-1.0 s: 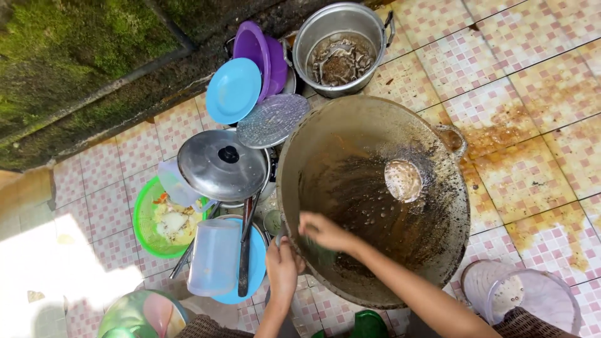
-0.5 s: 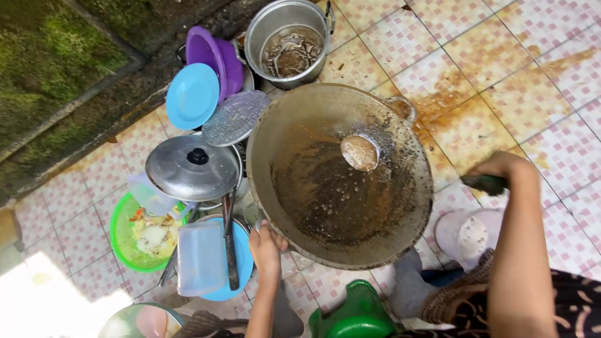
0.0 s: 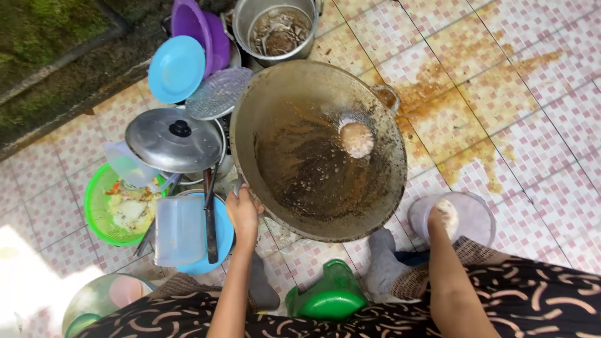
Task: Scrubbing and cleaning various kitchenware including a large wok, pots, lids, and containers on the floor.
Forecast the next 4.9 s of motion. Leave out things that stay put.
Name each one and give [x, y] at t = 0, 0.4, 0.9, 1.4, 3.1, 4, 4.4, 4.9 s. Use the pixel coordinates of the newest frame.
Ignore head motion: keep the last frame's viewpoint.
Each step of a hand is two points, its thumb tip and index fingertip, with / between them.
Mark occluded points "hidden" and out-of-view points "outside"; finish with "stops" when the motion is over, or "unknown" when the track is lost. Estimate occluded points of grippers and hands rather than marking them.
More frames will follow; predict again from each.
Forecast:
large dirty metal wok: [317, 150] [313, 152] [314, 160] [317, 163] [313, 148] [310, 159] stops
dark green scouring pad: [424, 164] [401, 169] [356, 194] [311, 220] [293, 207] hidden hidden hidden
left hand: [246, 185]/[250, 188] [236, 190]/[241, 197] [233, 197]/[238, 210] [228, 194]/[233, 207] [224, 167]/[234, 186] [218, 178]/[231, 193] [214, 177]/[226, 194] [220, 179]/[233, 195]
right hand: [425, 209]/[431, 210] [390, 180]/[399, 172] [349, 194]/[355, 195] [309, 218]/[316, 212] [298, 215]/[284, 198] [379, 149]/[364, 127] [304, 183]/[295, 168] [309, 172]/[301, 151]

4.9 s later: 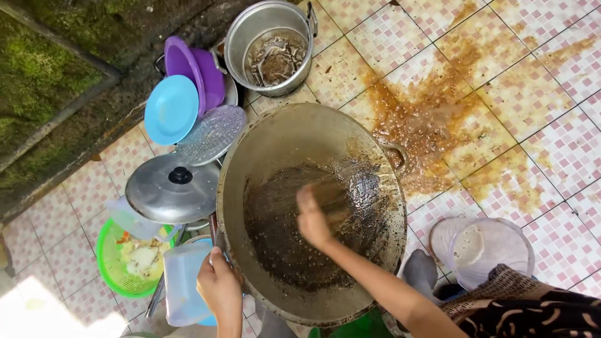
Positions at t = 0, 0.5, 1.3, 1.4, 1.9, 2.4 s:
large dirty metal wok: [312, 214] [328, 205] [329, 201] [327, 201] [335, 197] [332, 194]
left hand: [215, 250]/[231, 263] [236, 246]/[250, 252] [242, 245]/[253, 251] [242, 245]/[253, 248] [247, 246]/[258, 247] [244, 234]/[256, 244]
right hand: [316, 212]/[305, 191] [338, 167]/[343, 147] [261, 211]/[247, 191] [281, 190]/[267, 172] [261, 186]/[246, 163] [265, 200]/[255, 173]

